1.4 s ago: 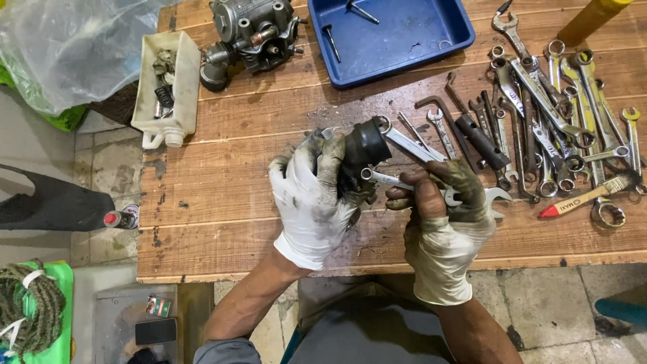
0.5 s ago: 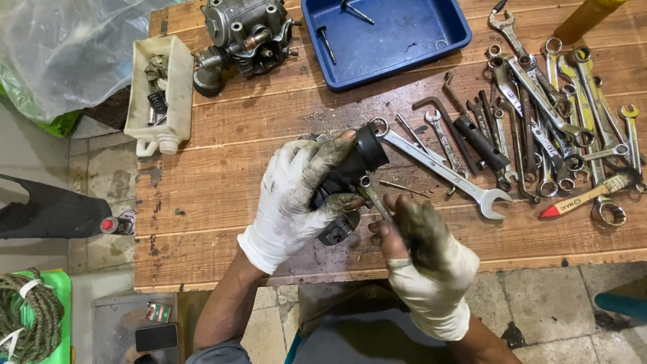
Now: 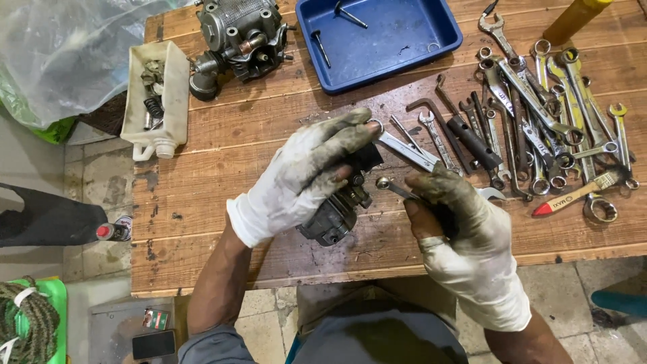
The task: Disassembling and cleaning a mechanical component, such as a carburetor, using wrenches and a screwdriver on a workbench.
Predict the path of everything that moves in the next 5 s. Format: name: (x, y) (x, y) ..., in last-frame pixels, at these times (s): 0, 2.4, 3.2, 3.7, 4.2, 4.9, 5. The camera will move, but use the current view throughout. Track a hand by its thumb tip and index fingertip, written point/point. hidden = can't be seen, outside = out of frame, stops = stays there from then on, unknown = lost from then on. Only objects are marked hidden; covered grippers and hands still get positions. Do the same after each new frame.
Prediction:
grey metal cylinder head with black rubber intake: (336, 197) (316, 190) (316, 190) (316, 190) (316, 190) (335, 199) (335, 200)
small silver combination wrench: (411, 198) hidden hidden (425, 243) (423, 230) (433, 202) (405, 189)
left hand: (343, 177)/(367, 129) (337, 92)/(322, 89) (313, 81)/(313, 87) (309, 83)/(309, 91) (306, 76)/(307, 86) (315, 160)/(324, 130) (314, 164)/(318, 144)

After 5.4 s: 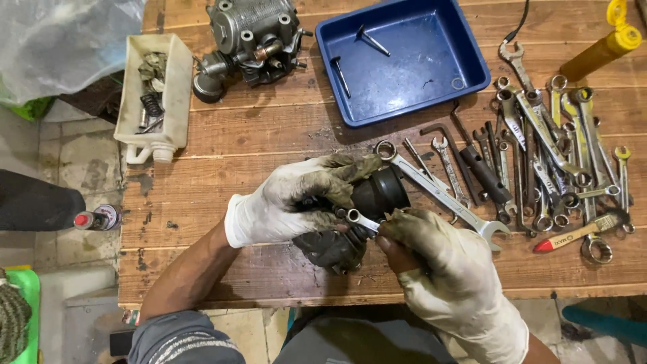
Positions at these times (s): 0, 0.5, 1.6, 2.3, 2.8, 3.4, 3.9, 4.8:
small silver combination wrench: (380, 230) (370, 224) (401, 240) (410, 230) (400, 244) (403, 232) (402, 222) (400, 224)
right hand: (387, 243)/(386, 232) (416, 241)/(369, 220) (423, 253)/(421, 233) (442, 239)/(423, 221) (422, 261)/(412, 236) (459, 254)/(412, 220) (445, 235)/(409, 212) (453, 242)/(406, 212)

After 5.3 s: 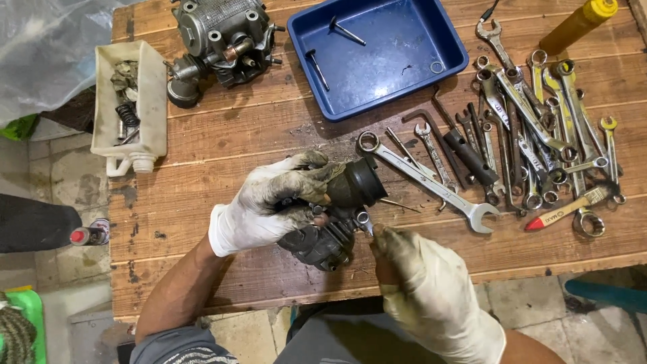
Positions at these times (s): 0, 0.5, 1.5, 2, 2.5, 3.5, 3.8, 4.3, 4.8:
small silver combination wrench: (373, 238) (385, 220) (392, 226) (386, 217) (409, 220) (374, 239) (400, 228) (383, 217) (373, 237)
right hand: (391, 257)/(391, 230) (444, 246)/(392, 204) (439, 257)/(407, 214) (431, 217)/(394, 209) (413, 244)/(410, 216) (395, 257)/(391, 236) (432, 241)/(410, 219) (438, 210)/(374, 204) (391, 262)/(386, 228)

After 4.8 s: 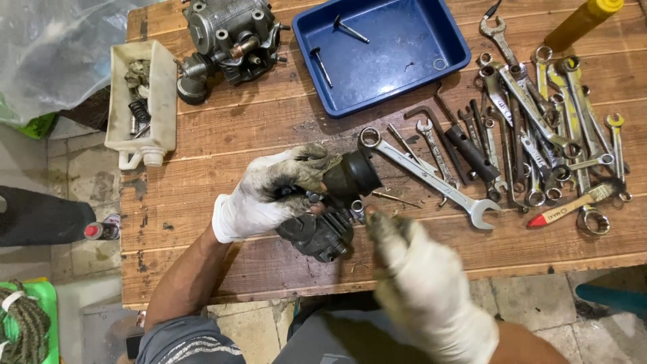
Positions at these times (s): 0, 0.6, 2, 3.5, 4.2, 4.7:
small silver combination wrench: (369, 227) (385, 209) (398, 219) (391, 217) (376, 202) (377, 214)
right hand: (387, 254)/(380, 217) (408, 223)/(384, 205) (420, 236)/(419, 209) (419, 234)/(395, 207) (443, 198)/(370, 194) (406, 226)/(375, 201)

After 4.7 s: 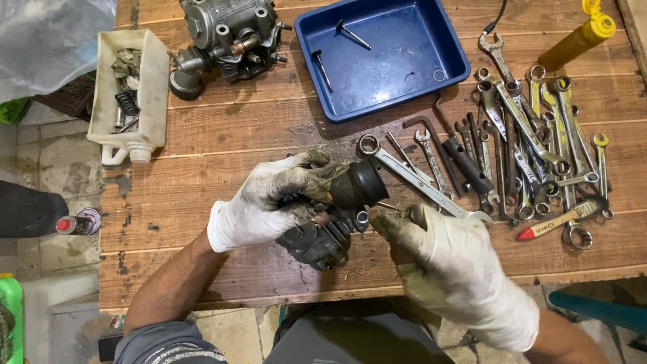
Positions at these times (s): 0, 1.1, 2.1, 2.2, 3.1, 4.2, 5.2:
grey metal cylinder head with black rubber intake: (321, 223) (320, 227) (322, 223) (323, 225) (338, 207) (326, 186) (312, 183)
small silver combination wrench: (382, 224) (384, 219) (381, 226) (384, 224) (420, 228) (435, 233) (435, 233)
left hand: (328, 214)/(330, 195) (327, 216)/(331, 196) (327, 214)/(332, 194) (326, 215)/(332, 196) (357, 173)/(357, 160) (317, 105)/(306, 108) (290, 103)/(283, 101)
right hand: (410, 238)/(384, 213) (419, 229)/(375, 209) (412, 240)/(381, 210) (416, 235)/(392, 209) (428, 249)/(426, 227) (341, 235)/(373, 169) (354, 200)/(363, 153)

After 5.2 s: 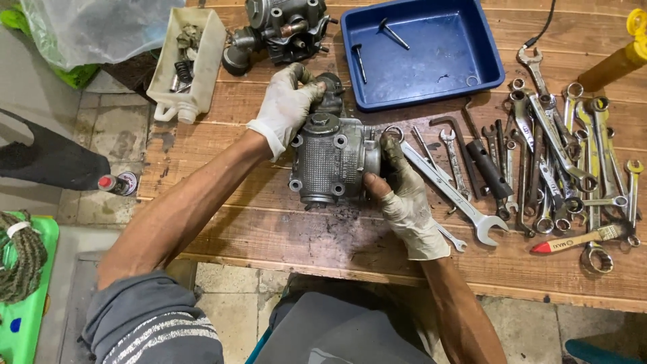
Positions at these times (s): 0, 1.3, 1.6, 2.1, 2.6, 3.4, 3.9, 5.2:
left hand: (326, 82)/(319, 79) (323, 85)/(321, 90) (321, 90)/(323, 94) (317, 92)/(319, 86) (309, 93)/(319, 90) (317, 92)/(319, 86) stops
right hand: (370, 175)/(385, 136) (371, 166)/(384, 136) (367, 167)/(383, 134) (368, 171)/(381, 143) (374, 177)/(387, 150) stops

